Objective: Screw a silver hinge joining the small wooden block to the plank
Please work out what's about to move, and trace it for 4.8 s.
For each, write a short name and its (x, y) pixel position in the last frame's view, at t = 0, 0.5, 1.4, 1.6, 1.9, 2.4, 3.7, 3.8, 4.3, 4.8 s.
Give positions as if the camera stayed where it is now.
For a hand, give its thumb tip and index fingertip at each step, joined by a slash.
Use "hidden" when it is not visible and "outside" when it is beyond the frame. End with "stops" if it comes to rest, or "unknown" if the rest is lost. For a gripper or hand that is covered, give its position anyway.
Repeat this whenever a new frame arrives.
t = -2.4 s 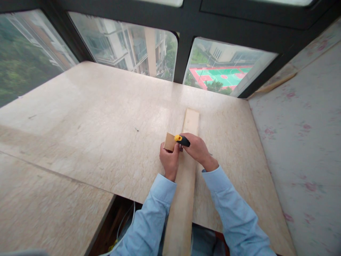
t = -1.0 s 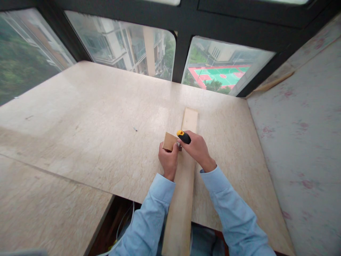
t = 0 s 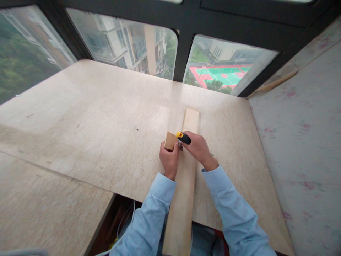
black and yellow screwdriver: (183, 138) (192, 134) (190, 134) (186, 135) (172, 127) (145, 119) (206, 155) stops
small wooden block: (170, 141) (172, 141) (166, 146) (159, 145) (140, 142) (135, 142) stops
long metal screw: hidden hidden hidden (170, 144) (155, 138) (129, 129) stops
left hand: (178, 143)/(172, 144) (178, 143)/(172, 143) (163, 147)/(160, 145) (156, 147)/(152, 144) (138, 147)/(132, 143) (130, 151)/(123, 144) (181, 151)/(184, 139) (181, 150)/(183, 139) (183, 150)/(181, 139) (182, 147)/(183, 141)
right hand: (183, 140)/(179, 137) (186, 136)/(186, 130) (182, 137)/(184, 135) (178, 138)/(182, 138) (167, 132)/(169, 130) (143, 126)/(146, 123) (198, 150)/(196, 145) (198, 150)/(197, 145) (201, 148)/(199, 143) (201, 148)/(200, 143)

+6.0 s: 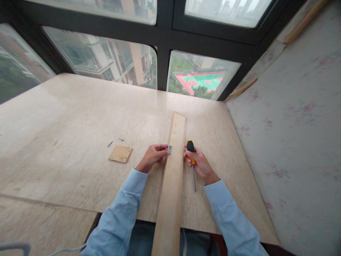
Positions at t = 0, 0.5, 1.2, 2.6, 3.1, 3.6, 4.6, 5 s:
black and yellow screwdriver: (192, 156) (192, 156) (192, 155) (196, 124) (185, 129) (186, 130) stops
right hand: (187, 152)/(186, 147) (186, 152)/(186, 147) (188, 151)/(186, 147) (191, 125)/(197, 116) (181, 131)/(186, 120) (180, 135)/(185, 122) (177, 136)/(190, 115) (174, 137)/(184, 119)

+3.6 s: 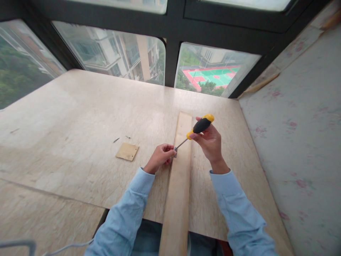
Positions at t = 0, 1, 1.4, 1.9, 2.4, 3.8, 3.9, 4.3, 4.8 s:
black and yellow screwdriver: (197, 130) (195, 131) (195, 133) (197, 136) (195, 137) (196, 135) stops
right hand: (189, 136)/(195, 121) (186, 136)/(201, 114) (183, 138)/(194, 118) (182, 137)/(196, 117) (183, 140)/(191, 117) (185, 139)/(190, 121) (185, 138)/(193, 119) (182, 140)/(188, 130) (185, 136)/(187, 128)

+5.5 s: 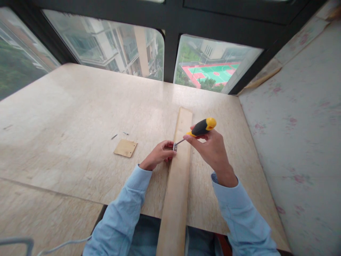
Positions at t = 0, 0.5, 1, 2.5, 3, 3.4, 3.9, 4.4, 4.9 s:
right hand: (185, 135)/(191, 132) (187, 130)/(196, 114) (187, 130)/(205, 112) (193, 134)/(206, 111) (189, 132)/(203, 119) (193, 134)/(209, 109) (189, 133)/(203, 120) (188, 136)/(205, 115) (192, 137)/(205, 116)

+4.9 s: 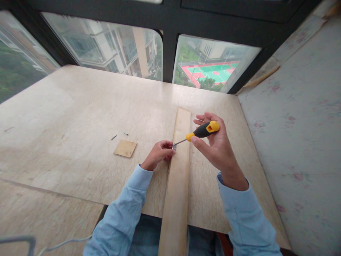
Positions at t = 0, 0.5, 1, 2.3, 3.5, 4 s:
right hand: (191, 137)/(203, 116) (192, 137)/(200, 117) (190, 133)/(202, 124) (187, 135)/(198, 121) (185, 135)/(188, 130) (180, 135)/(194, 136)

